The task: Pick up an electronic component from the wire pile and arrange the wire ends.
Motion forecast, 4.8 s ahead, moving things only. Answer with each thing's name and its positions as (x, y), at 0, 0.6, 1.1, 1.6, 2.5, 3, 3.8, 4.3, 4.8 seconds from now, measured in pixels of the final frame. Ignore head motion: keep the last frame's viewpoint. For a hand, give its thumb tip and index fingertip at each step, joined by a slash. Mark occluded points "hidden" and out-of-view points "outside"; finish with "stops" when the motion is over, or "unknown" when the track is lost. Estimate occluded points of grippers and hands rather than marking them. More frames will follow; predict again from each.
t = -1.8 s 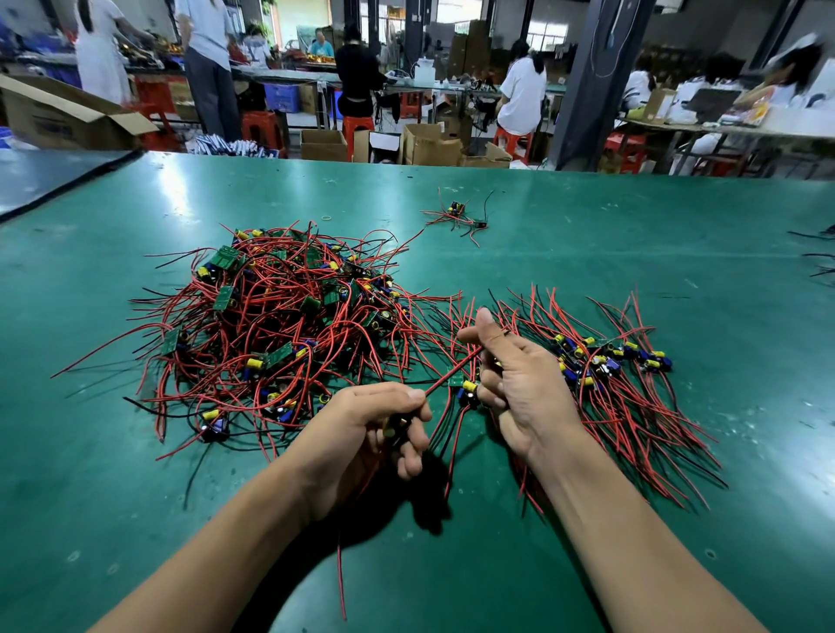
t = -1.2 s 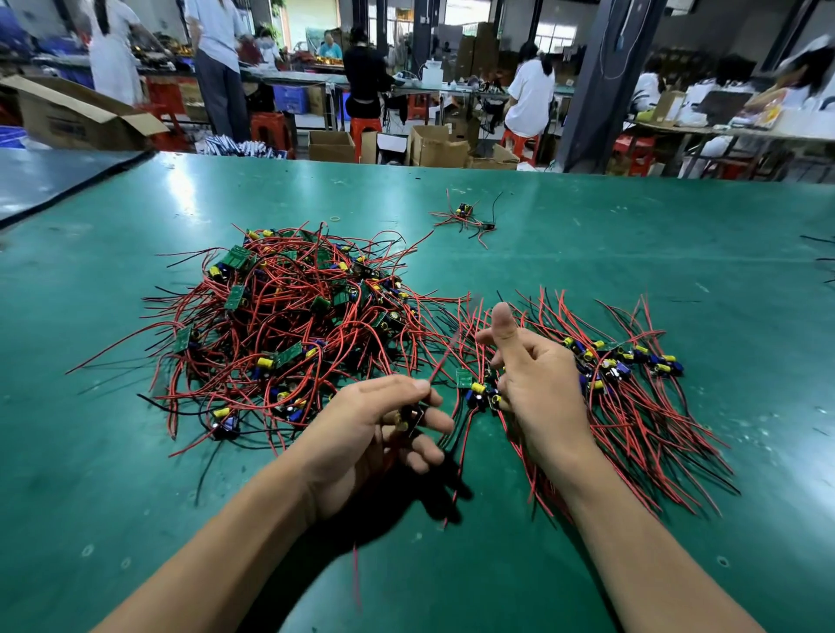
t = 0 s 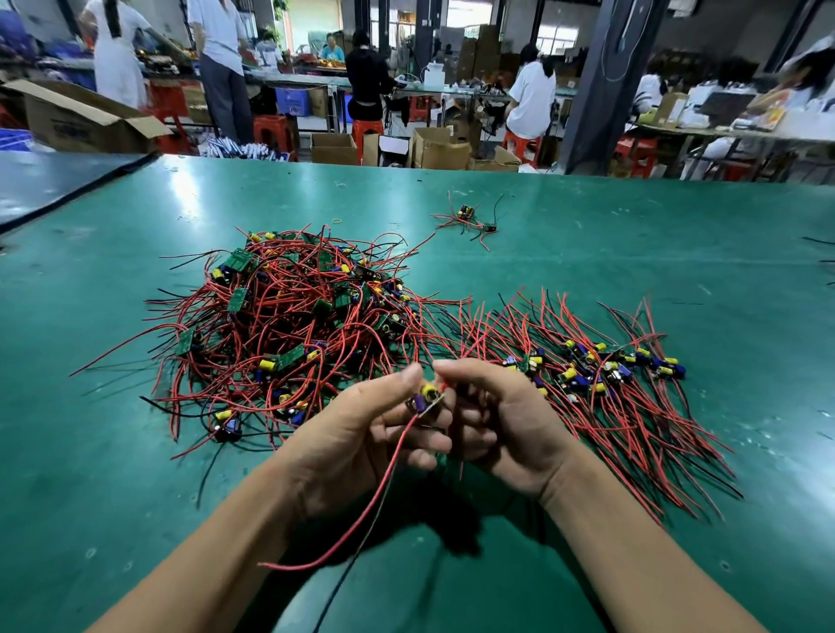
small circuit board with red and black wires: (427, 401) (426, 424) (413, 438) (420, 442) (397, 460) (369, 468) (397, 457) (407, 458) (401, 421)
left hand: (438, 374)/(445, 398) (434, 415)/(435, 407) (426, 413)/(436, 427) (439, 422)/(445, 433) (435, 400)/(442, 418) (432, 390)/(440, 407) (425, 392)/(438, 405) (441, 402)/(451, 418) (400, 367)/(411, 363)
right hand: (427, 365)/(445, 404) (417, 376)/(426, 390) (404, 380)/(393, 409) (449, 350)/(441, 368) (415, 375)/(399, 393) (446, 350)/(426, 367) (413, 367)/(404, 393) (464, 339)/(465, 370) (392, 402)/(418, 370)

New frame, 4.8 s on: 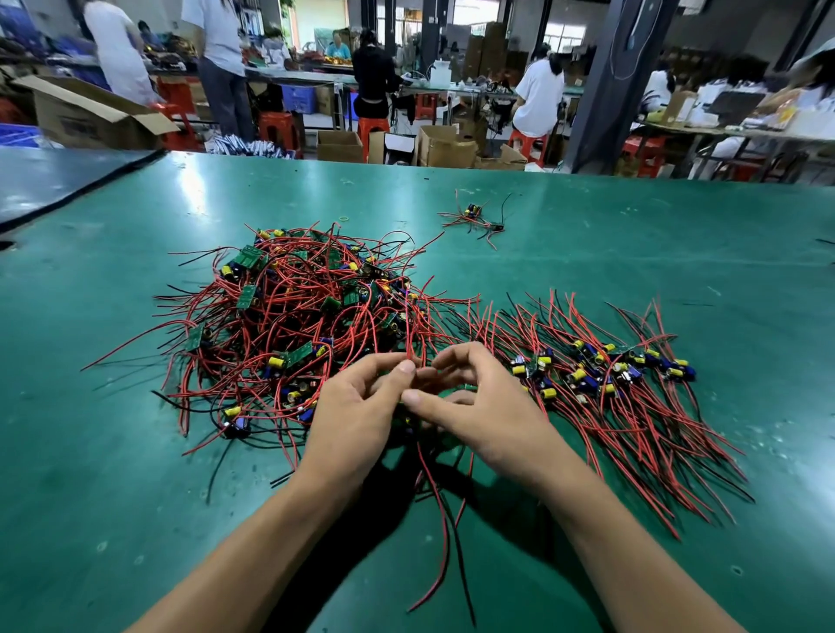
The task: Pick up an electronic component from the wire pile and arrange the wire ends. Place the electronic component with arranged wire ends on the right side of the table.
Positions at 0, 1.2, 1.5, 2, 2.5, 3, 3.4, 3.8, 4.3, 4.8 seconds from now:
small circuit board with red and black wires: hidden hidden hidden hidden hidden hidden hidden hidden (393, 382) (413, 393)
left hand: (409, 365)/(420, 362) (416, 391)/(425, 387) (432, 394)/(421, 394) (387, 395)/(373, 388) (401, 411)/(421, 401) (352, 377)/(374, 373) (323, 368)/(342, 369) (413, 424)/(401, 434) (369, 385)/(374, 376) (398, 373)/(386, 381)
right hand: (402, 401)/(428, 369) (523, 384)/(517, 380) (436, 388)/(446, 395) (467, 357)/(481, 400) (456, 390)/(465, 394) (385, 444)/(382, 392) (392, 425)/(422, 425) (484, 377)/(476, 374) (480, 361)/(476, 368) (450, 374)/(446, 375)

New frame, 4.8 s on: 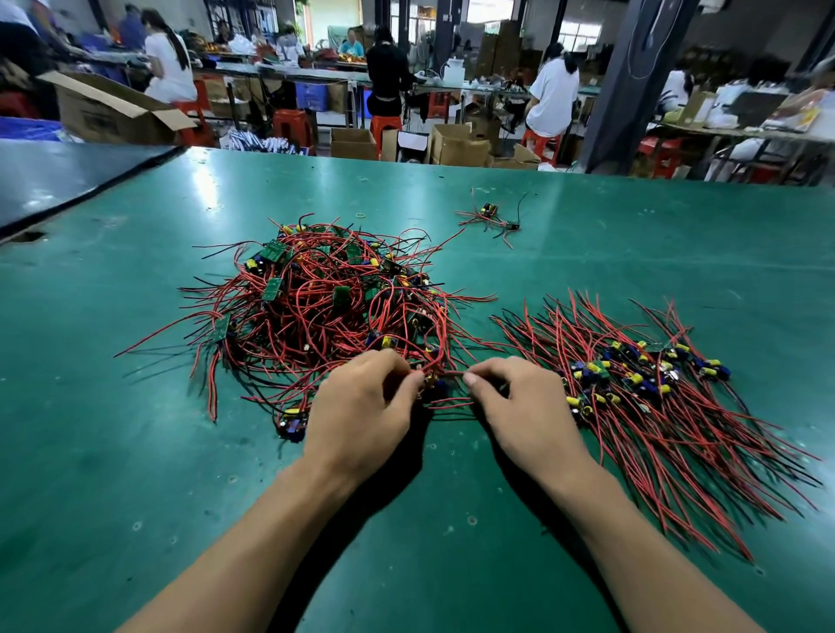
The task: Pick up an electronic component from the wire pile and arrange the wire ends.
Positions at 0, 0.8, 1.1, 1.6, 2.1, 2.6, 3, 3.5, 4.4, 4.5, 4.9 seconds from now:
small circuit board with red and black wires: (433, 388) (466, 312) (438, 346) (407, 343) (398, 374) (453, 428) (446, 441) (458, 450) (449, 345) (470, 342) (472, 408)
left hand: (419, 367)/(408, 375) (439, 357)/(420, 294) (446, 355)/(443, 318) (417, 344)/(426, 317) (402, 340)/(422, 362) (463, 399)/(477, 410) (458, 407)/(468, 425) (482, 425)/(487, 447) (461, 349)/(457, 330) (466, 382)/(469, 336) (478, 378)/(489, 387)
right hand: (469, 370)/(465, 371) (512, 324)/(502, 333) (507, 324)/(476, 351) (447, 365)/(438, 376) (455, 361)/(442, 370) (452, 355)/(436, 383) (447, 376)/(439, 410) (502, 328)/(489, 358) (492, 314)/(484, 351) (505, 308)/(502, 351) (465, 349)/(487, 383)

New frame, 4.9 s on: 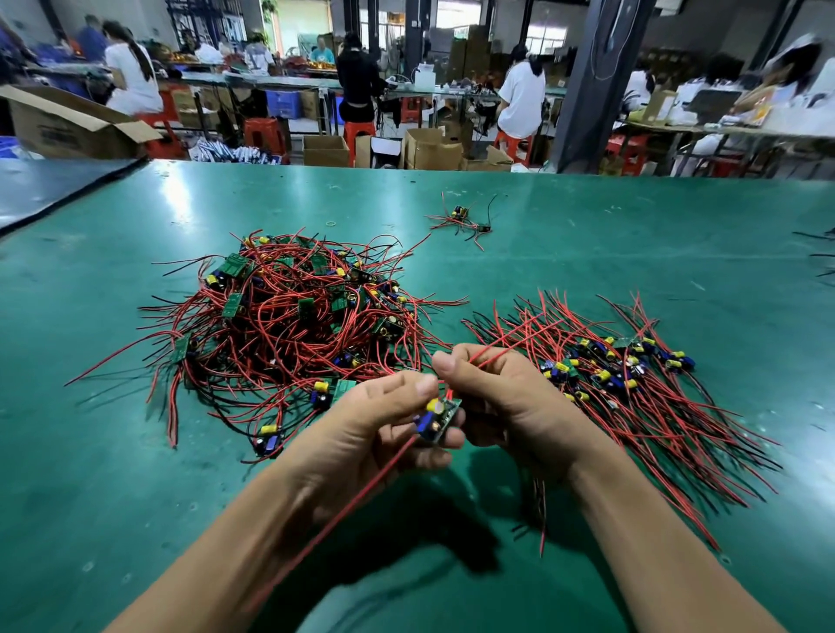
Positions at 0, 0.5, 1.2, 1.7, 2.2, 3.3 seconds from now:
small circuit board with red and black wires: (437, 419) (428, 450) (430, 453) (416, 455) (438, 459) (456, 380)
left hand: (441, 388)/(453, 396) (444, 420)/(451, 429) (449, 424)/(449, 435) (440, 417)/(437, 435) (463, 431)/(453, 443) (420, 390)/(433, 372)
right hand: (428, 359)/(453, 392) (414, 390)/(403, 406) (452, 338)/(432, 375) (426, 367)/(417, 405) (487, 328)/(493, 364) (453, 364)/(451, 355)

